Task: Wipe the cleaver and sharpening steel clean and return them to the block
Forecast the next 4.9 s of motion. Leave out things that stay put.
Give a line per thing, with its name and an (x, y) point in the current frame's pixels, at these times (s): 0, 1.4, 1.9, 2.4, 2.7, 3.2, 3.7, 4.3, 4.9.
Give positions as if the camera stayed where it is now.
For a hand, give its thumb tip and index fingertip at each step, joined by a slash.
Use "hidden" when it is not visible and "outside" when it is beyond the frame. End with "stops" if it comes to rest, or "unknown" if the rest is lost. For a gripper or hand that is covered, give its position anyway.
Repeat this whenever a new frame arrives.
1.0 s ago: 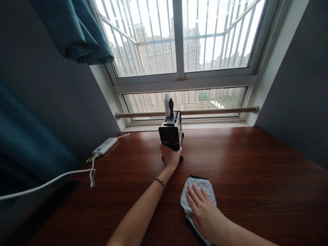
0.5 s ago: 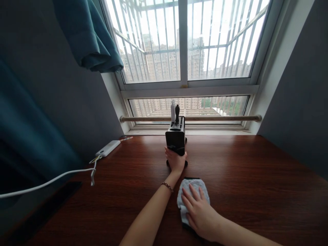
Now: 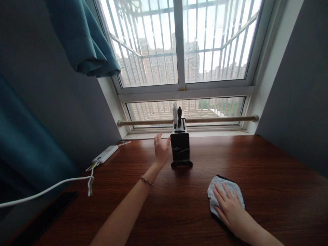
cleaver with white-wrapped handle: (175, 116) (182, 112) (215, 175) (208, 194) (204, 187) (209, 199) (208, 198) (207, 202) (224, 190)
gray and black cleaning cloth: (225, 195) (239, 168) (256, 195) (242, 185) (237, 181) (230, 198) (249, 185) (233, 194) (205, 190)
left hand: (169, 142)/(163, 137) (160, 102)/(160, 99) (194, 182)/(192, 171) (195, 215)/(206, 220) (195, 211)/(204, 210) (201, 229)/(207, 225) (200, 227)/(207, 225) (201, 230)/(210, 231) (202, 236)/(202, 225)
right hand: (214, 208)/(208, 192) (238, 160)/(232, 157) (249, 182)/(249, 182) unknown

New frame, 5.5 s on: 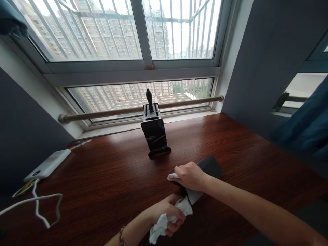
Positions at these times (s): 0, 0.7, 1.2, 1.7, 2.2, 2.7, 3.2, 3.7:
cleaver with white-wrapped handle: (194, 195) (194, 187) (195, 186) (184, 174) (184, 177) (183, 172) (184, 175) (194, 161)
gray and black cleaning cloth: (177, 183) (219, 148) (219, 163) (196, 183) (207, 169) (190, 189) (230, 151) (178, 174)
left hand: (182, 221)/(186, 205) (182, 219)/(189, 210) (183, 215)/(192, 209) (178, 202)/(182, 198) (178, 205)/(187, 199) (177, 206)/(181, 201) (174, 206)/(185, 200) (176, 202)/(181, 200)
right hand: (171, 179)/(179, 176) (219, 135)/(215, 142) (212, 156)/(212, 157) (192, 171)/(191, 173) (202, 162)/(204, 160) (185, 180)/(188, 179) (224, 147)/(228, 148) (179, 192)/(171, 182)

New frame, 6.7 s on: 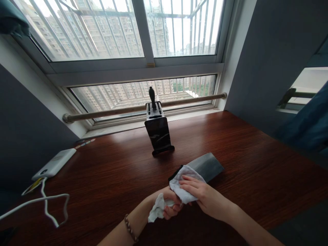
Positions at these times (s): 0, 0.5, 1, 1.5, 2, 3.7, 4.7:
cleaver with white-wrapped handle: (204, 169) (205, 164) (204, 168) (192, 179) (198, 180) (166, 205) (131, 89)
gray and black cleaning cloth: (185, 182) (187, 175) (185, 183) (220, 165) (229, 167) (219, 187) (239, 180)
left hand: (181, 204)/(182, 208) (183, 203)/(189, 205) (183, 205)/(181, 209) (181, 205)/(192, 202) (187, 213)/(198, 207) (130, 237)/outside (136, 100)/(120, 109)
right hand: (195, 198)/(178, 188) (198, 185)/(183, 177) (200, 193)/(181, 186) (217, 162)/(214, 156) (224, 163)/(223, 162) (215, 176)/(212, 175) (235, 175)/(229, 170)

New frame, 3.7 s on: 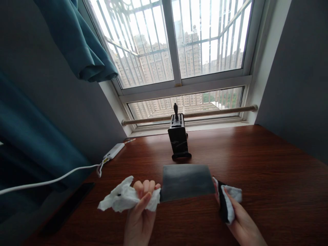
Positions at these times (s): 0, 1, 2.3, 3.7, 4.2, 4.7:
cleaver with white-wrapped handle: (170, 187) (158, 113) (168, 101) (172, 111) stops
black-handled sharpening steel: (176, 111) (176, 111) (176, 111) (176, 115) (166, 68) hidden
gray and black cleaning cloth: (228, 201) (255, 202) (253, 202) (251, 202) (249, 202) (215, 191)
left hand: (148, 194)/(140, 199) (161, 116)/(152, 121) (174, 101)/(173, 106) (181, 107)/(177, 108) (157, 46)/(159, 53) unknown
right hand: (224, 189)/(222, 187) (248, 194)/(246, 190) (247, 194)/(245, 191) (246, 193)/(244, 192) (246, 193)/(243, 193) (214, 189)/(213, 184)

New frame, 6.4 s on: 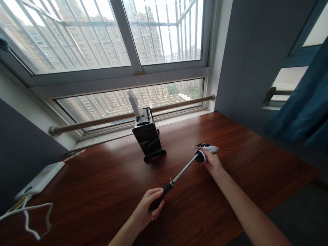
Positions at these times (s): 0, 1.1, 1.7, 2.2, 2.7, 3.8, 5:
black-handled sharpening steel: hidden (169, 176) (161, 167) (168, 171) (172, 176) (173, 173) (176, 183)
gray and black cleaning cloth: (205, 152) (167, 188) (179, 174) (179, 174) (170, 184) (179, 172) (198, 153)
right hand: (200, 147)/(202, 147) (166, 194)/(164, 187) (174, 177)/(176, 169) (178, 175)/(180, 168) (170, 189)/(168, 183) (182, 164)/(184, 160) (201, 143)/(198, 144)

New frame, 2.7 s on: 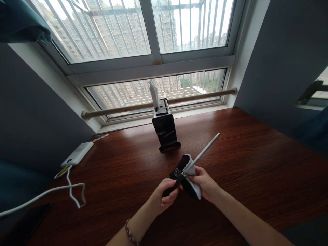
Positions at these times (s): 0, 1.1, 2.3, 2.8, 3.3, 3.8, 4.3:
black-handled sharpening steel: (189, 168) (188, 165) (191, 175) (190, 171) (188, 170) stops
gray and black cleaning cloth: (187, 176) (195, 165) (215, 149) (226, 147) (214, 147) (215, 149) (217, 147)
left hand: (175, 181)/(180, 189) (176, 184)/(177, 180) (185, 188)/(185, 191) (182, 183)/(182, 188) (179, 180)/(179, 181) (178, 178)/(178, 185) (176, 178)/(177, 186)
right hand: (186, 180)/(184, 174) (199, 158)/(201, 154) (219, 140)/(216, 140) (237, 141)/(229, 138) (218, 142)/(218, 140) (219, 143)/(219, 141) (220, 141)/(224, 140)

